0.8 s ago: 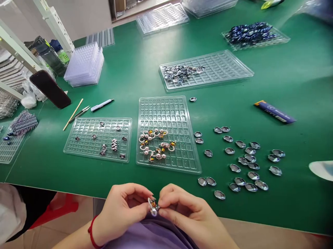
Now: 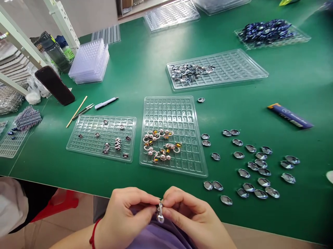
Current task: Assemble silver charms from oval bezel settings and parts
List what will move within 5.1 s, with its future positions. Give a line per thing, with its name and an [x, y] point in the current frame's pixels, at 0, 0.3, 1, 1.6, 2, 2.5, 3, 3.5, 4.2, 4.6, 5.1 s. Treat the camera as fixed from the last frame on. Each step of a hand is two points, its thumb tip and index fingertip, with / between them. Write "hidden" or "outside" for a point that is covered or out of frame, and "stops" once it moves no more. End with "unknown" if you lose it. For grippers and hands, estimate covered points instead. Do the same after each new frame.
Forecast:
silver ring charm with ball and amber bead: [160, 212] [163, 216] [169, 221] [170, 229] [161, 223] [156, 225] [153, 215] stops
silver oval bezel setting: [161, 203] [161, 207] [161, 210] [164, 215] [162, 214] [154, 216] [151, 208] stops
left hand: [155, 208]/[164, 204] [158, 211]/[163, 207] [160, 213]/[162, 207] [168, 229]/[172, 205] [161, 213]/[149, 228] [157, 216]/[159, 227] [154, 207]/[159, 212] [153, 206]/[155, 208] [153, 207]/[157, 207] [153, 207]/[156, 208] [152, 206]/[155, 209]
right hand: [162, 208]/[165, 212] [162, 211]/[167, 216] [162, 213]/[148, 206] [170, 214]/[155, 211] [164, 214]/[156, 212] [164, 214]/[156, 215] [162, 203]/[166, 219] [163, 203]/[169, 222] [164, 203]/[168, 221] [164, 204]/[168, 222] [163, 204]/[165, 220]

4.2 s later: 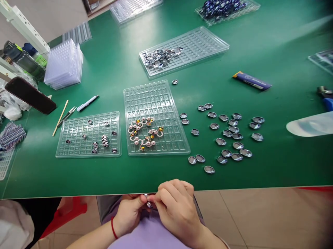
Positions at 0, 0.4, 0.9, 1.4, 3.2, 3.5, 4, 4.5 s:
silver ring charm with ball and amber bead: hidden hidden hidden hidden hidden [144, 134] [127, 171] [128, 186]
left hand: [147, 196]/[153, 195] [147, 196]/[153, 196] [147, 195]/[152, 198] [146, 195]/[152, 198] [119, 194]/[118, 210] [115, 182]/[120, 179] [129, 182]/[127, 175] [126, 187]/[128, 183]

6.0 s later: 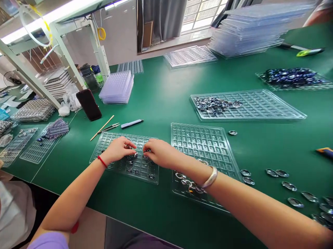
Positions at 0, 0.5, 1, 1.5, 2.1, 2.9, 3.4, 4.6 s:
left hand: [136, 152]/[137, 151] [135, 150]/[135, 151] [133, 150]/[133, 152] [130, 161]/[128, 160] [139, 162]/[139, 166] [138, 163]/[135, 167] [137, 160]/[136, 165] [109, 169]/[106, 170]
right hand: [143, 154]/[145, 153] [141, 151]/[144, 149] [152, 147]/[152, 149] [154, 157]/[155, 159] [152, 152]/[149, 155] [145, 159]/[144, 162] [144, 160]/[142, 160] [157, 146]/[159, 149]

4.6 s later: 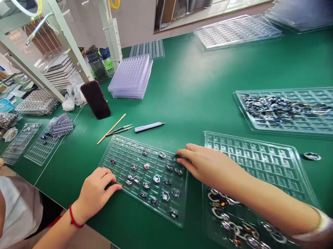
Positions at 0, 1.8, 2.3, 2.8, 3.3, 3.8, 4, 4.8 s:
clear plastic tray with a few silver settings: [145, 178] [146, 185] stops
silver oval bezel setting: hidden [133, 198] [174, 247] outside outside outside outside outside
left hand: [118, 183]/[115, 184] [132, 201]/[138, 201] unknown

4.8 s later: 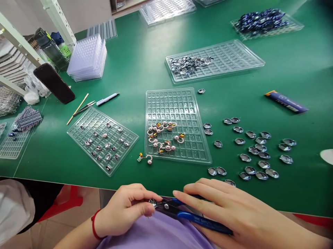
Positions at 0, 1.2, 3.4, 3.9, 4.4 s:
blue-handled cutting pliers: [187, 210] [186, 210] [196, 206] hidden hidden
left hand: [154, 206]/[164, 203] [158, 204]/[163, 204] [155, 204]/[160, 201] [138, 182]/[142, 182] [139, 163]/[142, 167]
right hand: [197, 210]/[174, 197] [197, 209]/[172, 197] [204, 209]/[186, 191] unknown

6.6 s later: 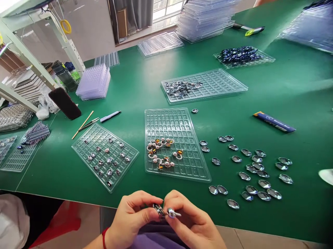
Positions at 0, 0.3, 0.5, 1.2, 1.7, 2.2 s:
silver ring charm with ball and amber bead: [171, 213] [168, 222] [165, 226] [165, 224] [166, 229] [170, 226]
silver oval bezel setting: [158, 208] [158, 211] [158, 214] [159, 216] [160, 213] [162, 216]
left hand: [159, 214]/[161, 203] [163, 218]/[162, 206] [163, 221]/[161, 209] [164, 224]/[162, 215] [162, 218]/[160, 208] [166, 222]/[162, 214]
right hand: [166, 214]/[167, 222] [171, 219]/[163, 220] [172, 224]/[161, 219] [172, 223]/[162, 221] [176, 225]/[161, 221] [171, 219]/[166, 223]

